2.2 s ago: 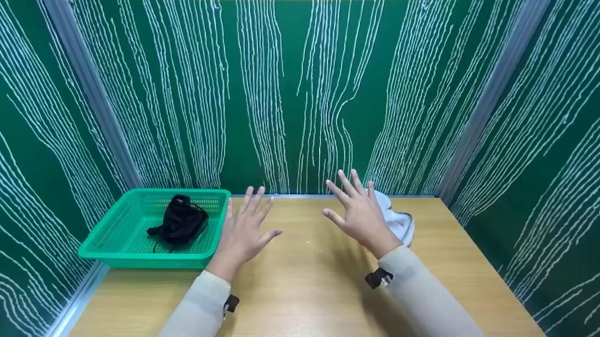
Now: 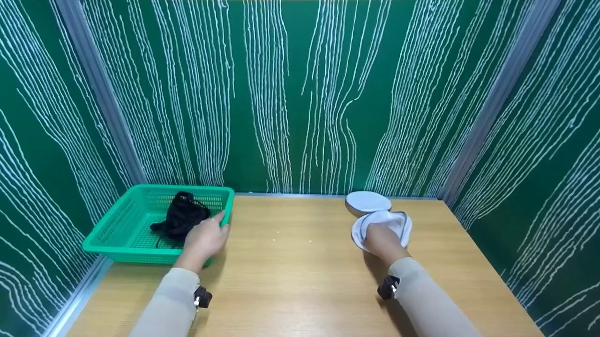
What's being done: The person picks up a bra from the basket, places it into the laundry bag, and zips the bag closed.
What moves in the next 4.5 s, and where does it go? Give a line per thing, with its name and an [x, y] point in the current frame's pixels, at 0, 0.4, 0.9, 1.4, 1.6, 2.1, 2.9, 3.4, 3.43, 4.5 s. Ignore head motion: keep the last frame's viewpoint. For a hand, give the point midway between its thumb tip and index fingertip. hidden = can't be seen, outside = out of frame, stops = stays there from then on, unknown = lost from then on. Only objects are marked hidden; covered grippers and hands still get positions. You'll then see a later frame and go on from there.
white mesh laundry bag: [382, 227] [378, 228] [369, 231] [358, 233] [353, 233] [341, 235] [325, 237] [315, 240] stops
left hand: [239, 215] [239, 215] [238, 215] [238, 215] [238, 215] [238, 215] [239, 215] [239, 215] [239, 215] [226, 208]
right hand: [378, 241] [374, 240] [362, 242] [353, 243] [348, 245] [336, 244] [320, 250] [310, 252] [310, 252] [305, 250]

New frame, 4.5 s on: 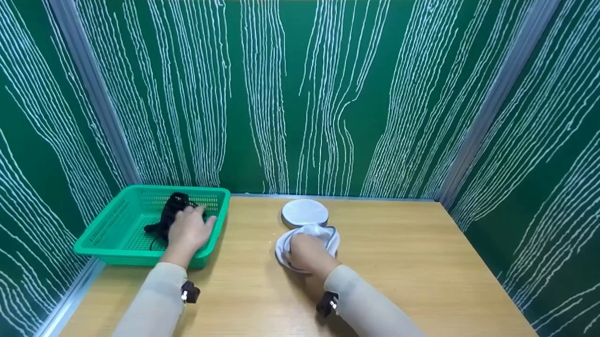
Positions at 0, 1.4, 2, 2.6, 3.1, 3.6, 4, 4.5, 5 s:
black bra: [172, 214] hidden [187, 209] [226, 186] [278, 198] [300, 230] [310, 245] [304, 244] [305, 240]
right hand: [301, 252] [348, 235] [347, 234] [345, 233] [343, 233] [341, 233] [339, 228] [337, 217] [336, 219]

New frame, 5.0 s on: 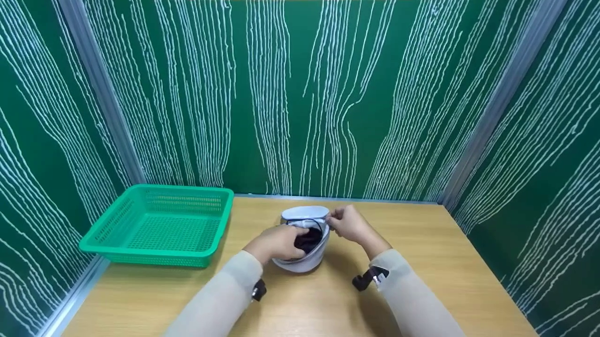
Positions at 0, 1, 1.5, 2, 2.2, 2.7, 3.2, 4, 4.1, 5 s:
black bra: [307, 241] [302, 242] [294, 244] [295, 238] [296, 236] [306, 238] stops
left hand: [319, 239] [287, 239] [296, 229] [298, 214] [293, 217] [288, 220] stops
right hand: [339, 220] [325, 218] [305, 249] [309, 242] [314, 244] [320, 212] [341, 204] [335, 206] [336, 205] [344, 192]

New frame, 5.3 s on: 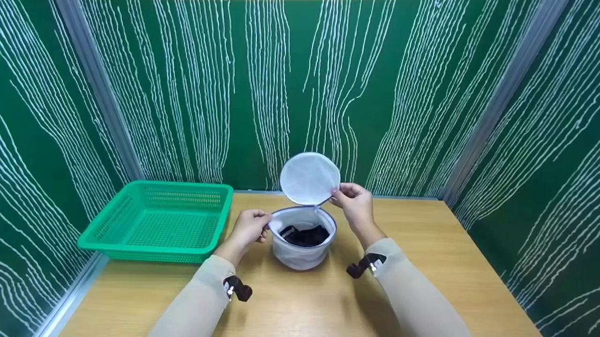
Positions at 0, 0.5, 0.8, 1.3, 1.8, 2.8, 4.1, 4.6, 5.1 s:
left hand: [285, 217] [285, 217] [286, 218] [290, 217] [292, 218] [293, 216] [310, 210] stops
right hand: [345, 188] [339, 203] [343, 211] [339, 209] [335, 213] [336, 221] [334, 214] [320, 209] [323, 212]

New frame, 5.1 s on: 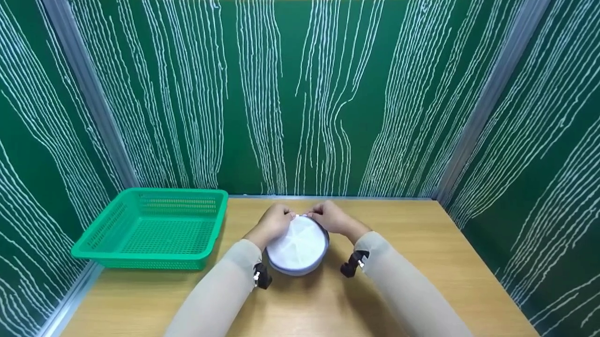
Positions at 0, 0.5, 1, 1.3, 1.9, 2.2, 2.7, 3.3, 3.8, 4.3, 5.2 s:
left hand: [306, 216] [299, 215] [292, 216] [304, 209] [313, 210] [302, 210] [291, 214] [300, 209] [313, 208] [306, 209] [298, 215]
right hand: [319, 215] [327, 213] [330, 211] [324, 208] [323, 208] [326, 207] [333, 206] [328, 207] stops

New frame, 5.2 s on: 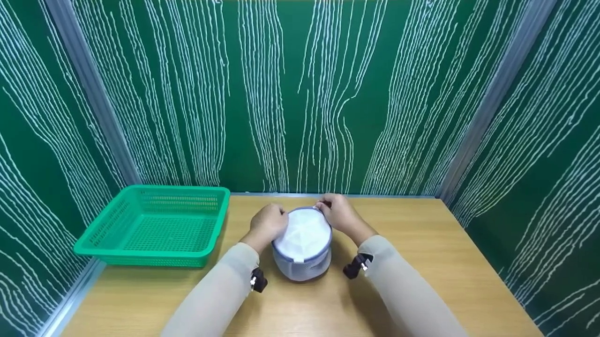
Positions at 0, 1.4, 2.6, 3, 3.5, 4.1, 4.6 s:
left hand: [299, 213] [304, 215] [316, 209] [317, 210] [310, 211] [305, 212] [315, 210]

